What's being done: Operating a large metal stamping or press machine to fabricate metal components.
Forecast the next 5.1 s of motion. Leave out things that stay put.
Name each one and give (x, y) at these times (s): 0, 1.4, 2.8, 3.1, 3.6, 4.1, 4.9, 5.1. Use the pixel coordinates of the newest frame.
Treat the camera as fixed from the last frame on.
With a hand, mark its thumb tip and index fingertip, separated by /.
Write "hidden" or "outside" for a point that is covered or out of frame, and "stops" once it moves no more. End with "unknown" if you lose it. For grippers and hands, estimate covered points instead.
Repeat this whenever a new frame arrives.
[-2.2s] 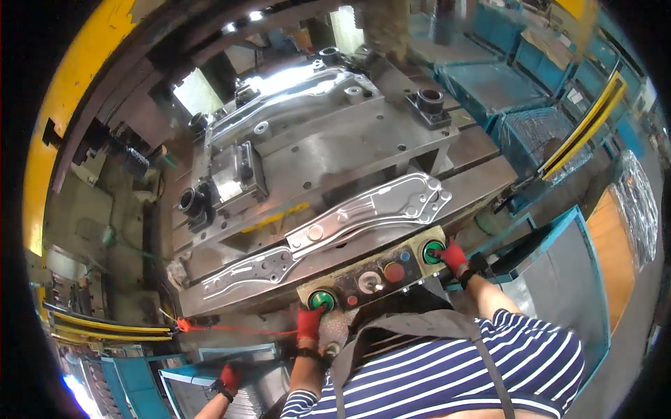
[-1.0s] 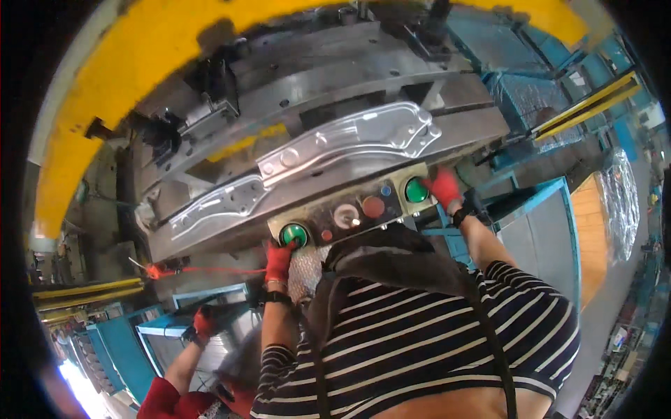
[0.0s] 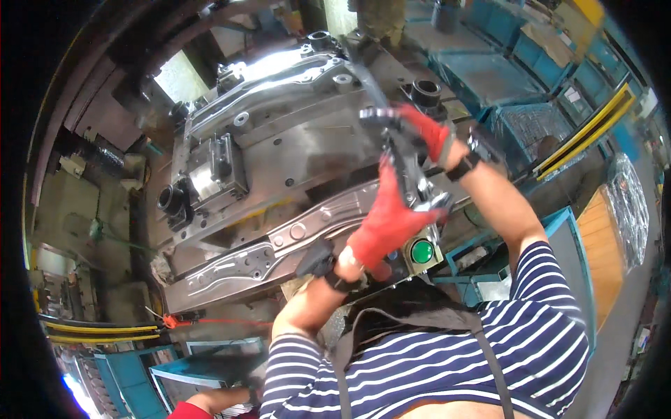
stamped silver metal bracket: (267, 89) (248, 110) (224, 269) stops
stamped silver metal bracket: (390, 131) (402, 124) (270, 82) (259, 86) (264, 84) stops
left hand: (437, 209)/(402, 146) (247, 107)/(253, 78) (283, 310)/(259, 301) (301, 335)/(278, 331) (301, 321)/(289, 317) (307, 308)/(300, 297) (313, 296)/(300, 295) (312, 297)/(302, 294)
right hand: (384, 115)/(370, 113) (403, 89)/(393, 87) (287, 93)/(272, 76) (271, 93)/(261, 83) (270, 98)/(264, 80) (446, 221)/(451, 209) (426, 245)/(434, 244) (425, 244)/(436, 242)

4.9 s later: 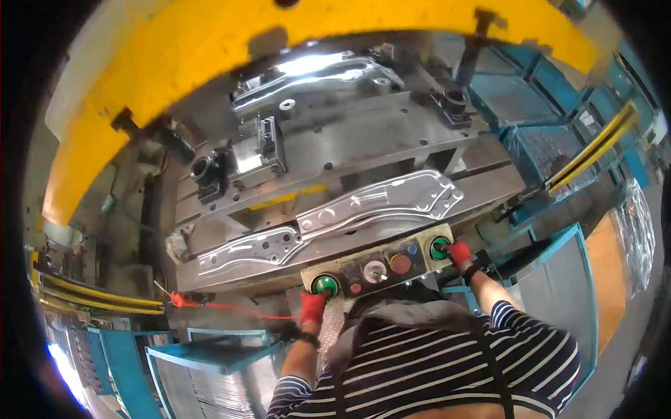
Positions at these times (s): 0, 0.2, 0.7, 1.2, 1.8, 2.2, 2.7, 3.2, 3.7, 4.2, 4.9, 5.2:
stamped silver metal bracket: (315, 81) (315, 81) (315, 81) (315, 81) (315, 81) (315, 81) (299, 77) (239, 261) (248, 254) hidden hidden hidden
stamped silver metal bracket: (380, 201) (380, 201) (380, 201) (375, 201) (406, 104) (413, 121) (412, 123) (429, 131) (413, 114) (304, 240) (297, 232) (297, 245)
left hand: (327, 290)/(313, 289) (327, 289)/(317, 286) (310, 298)/(292, 293) (358, 268)/(338, 243) (434, 152)/(407, 120) (339, 95)/(324, 61) (288, 78)/(293, 54) (223, 269)/(214, 238) (236, 259)/(228, 236) (319, 250)/(306, 234) (286, 238)/(265, 231) (285, 240)/(265, 232)
right hand: (440, 248)/(447, 248) (439, 247)/(448, 247) (427, 220)/(435, 194) (376, 217)/(356, 195) (408, 91)/(393, 94) (405, 97)/(398, 103) (407, 102)/(396, 109) (420, 107)/(408, 111) (427, 151)/(422, 120) (324, 257)/(306, 221) (473, 122)/(473, 122) (474, 103)/(472, 107)

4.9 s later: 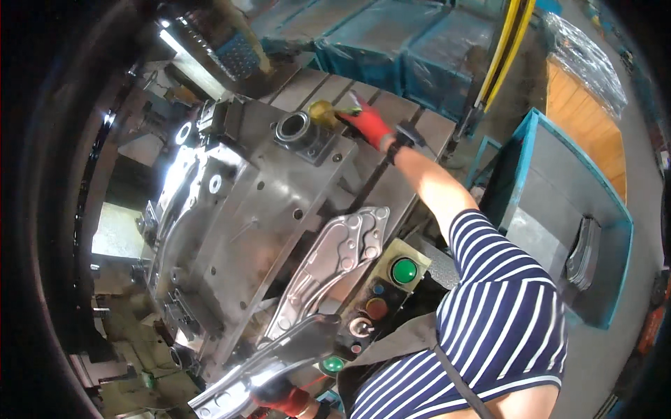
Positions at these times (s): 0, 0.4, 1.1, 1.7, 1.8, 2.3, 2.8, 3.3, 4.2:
stamped silver metal bracket: (270, 365) (280, 371) (277, 372) (277, 390) (277, 389) (280, 412) (274, 407) (273, 396) (268, 357)
thin long-handled oil brush: (351, 102) (338, 99) (329, 101) (348, 69) (294, 110) (162, 275) (161, 281) (208, 219) (341, 116)
left hand: (268, 373)/(251, 381) (269, 374)/(252, 376) (267, 378)/(253, 369) (276, 396)/(270, 382) (277, 392)/(270, 378) (287, 405)/(264, 398) (280, 402)/(263, 393) (269, 402)/(264, 389) (276, 369)/(252, 376)
right hand: (346, 112)/(349, 107) (331, 92)/(334, 95) (325, 103)/(328, 98) (399, 87)/(389, 79) (372, 100)/(349, 101) (165, 265)/(164, 257) (165, 263)/(165, 257) (196, 231)/(192, 216) (341, 115)/(338, 113)

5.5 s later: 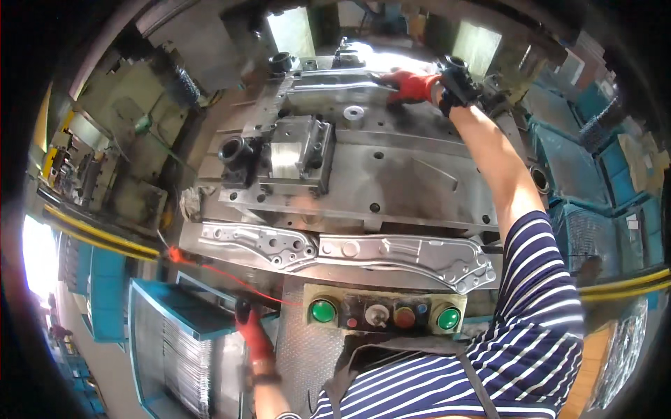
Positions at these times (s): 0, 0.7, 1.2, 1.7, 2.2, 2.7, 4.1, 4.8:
stamped silver metal bracket: (377, 82) (395, 95) (395, 95) (395, 95) (395, 95) (395, 95) (395, 95) (377, 101)
stamped silver metal bracket: (407, 253) (407, 253) (407, 253) (407, 253) (407, 253) (409, 250) (491, 191) (506, 180)
left hand: (253, 306)/(243, 296) (320, 303)/(315, 282) (314, 303)/(310, 286) (323, 297)/(318, 281) (321, 297)/(317, 280) (317, 303)/(312, 287) (454, 152)/(448, 109) (393, 109)/(412, 83)
right hand: (387, 103)/(378, 81) (495, 197)/(510, 167) (438, 308)/(460, 292) (445, 310)/(472, 292) (446, 307)/(471, 290) (411, 274)/(415, 234) (501, 173)/(489, 166) (507, 164)/(498, 160)

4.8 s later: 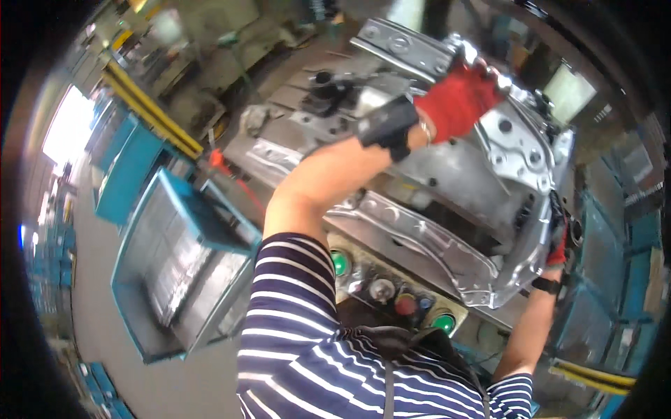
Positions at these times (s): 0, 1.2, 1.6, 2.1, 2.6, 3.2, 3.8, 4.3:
stamped silver metal bracket: (467, 94) (301, 183) stops
stamped silver metal bracket: (545, 220) (550, 213) (555, 217) (505, 274) (364, 232) (368, 234) (481, 257) (522, 118)
left hand: (478, 107)/(501, 92) (298, 190)/(298, 162) (297, 241)/(281, 215) (293, 212)/(262, 176) (101, 228)/(74, 228) (182, 238)/(170, 220) (343, 295)/(348, 281) (357, 293)/(356, 281)
right hand: (553, 203)/(546, 197) (543, 213)/(554, 200) (545, 220)/(557, 205) (495, 284)/(512, 256) (372, 256)/(376, 224) (370, 267)/(376, 234) (461, 288)/(491, 257) (505, 127)/(508, 103)

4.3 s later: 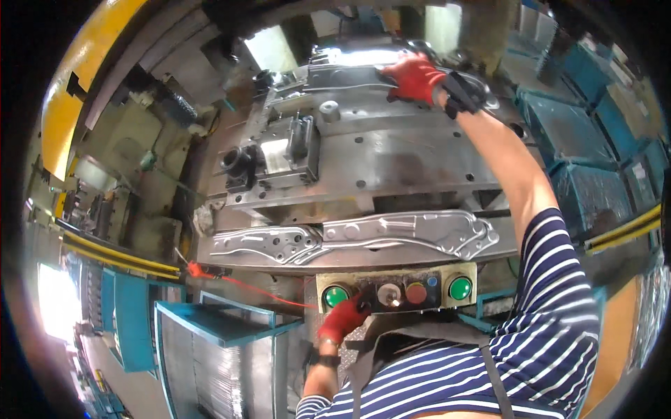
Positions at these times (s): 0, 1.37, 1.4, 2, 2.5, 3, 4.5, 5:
stamped silver metal bracket: (396, 78) (361, 79) stops
stamped silver metal bracket: (411, 229) (411, 229) (411, 229) (411, 229) (411, 229) (411, 229) outside (623, 348)
left hand: (369, 308)/(363, 299) (338, 297)/(331, 280) (343, 293)/(337, 276) (341, 296)/(323, 281) (341, 297)/(327, 282) (332, 299)/(324, 285) (427, 272)/(429, 252) (428, 273)/(430, 247)
right hand: (392, 95)/(382, 73) (475, 276)/(490, 266) (474, 281)/(490, 272) (462, 277)/(476, 267) (461, 278)/(475, 267) (491, 245)/(501, 238) (592, 415)/(594, 414) (560, 303)/(569, 290)

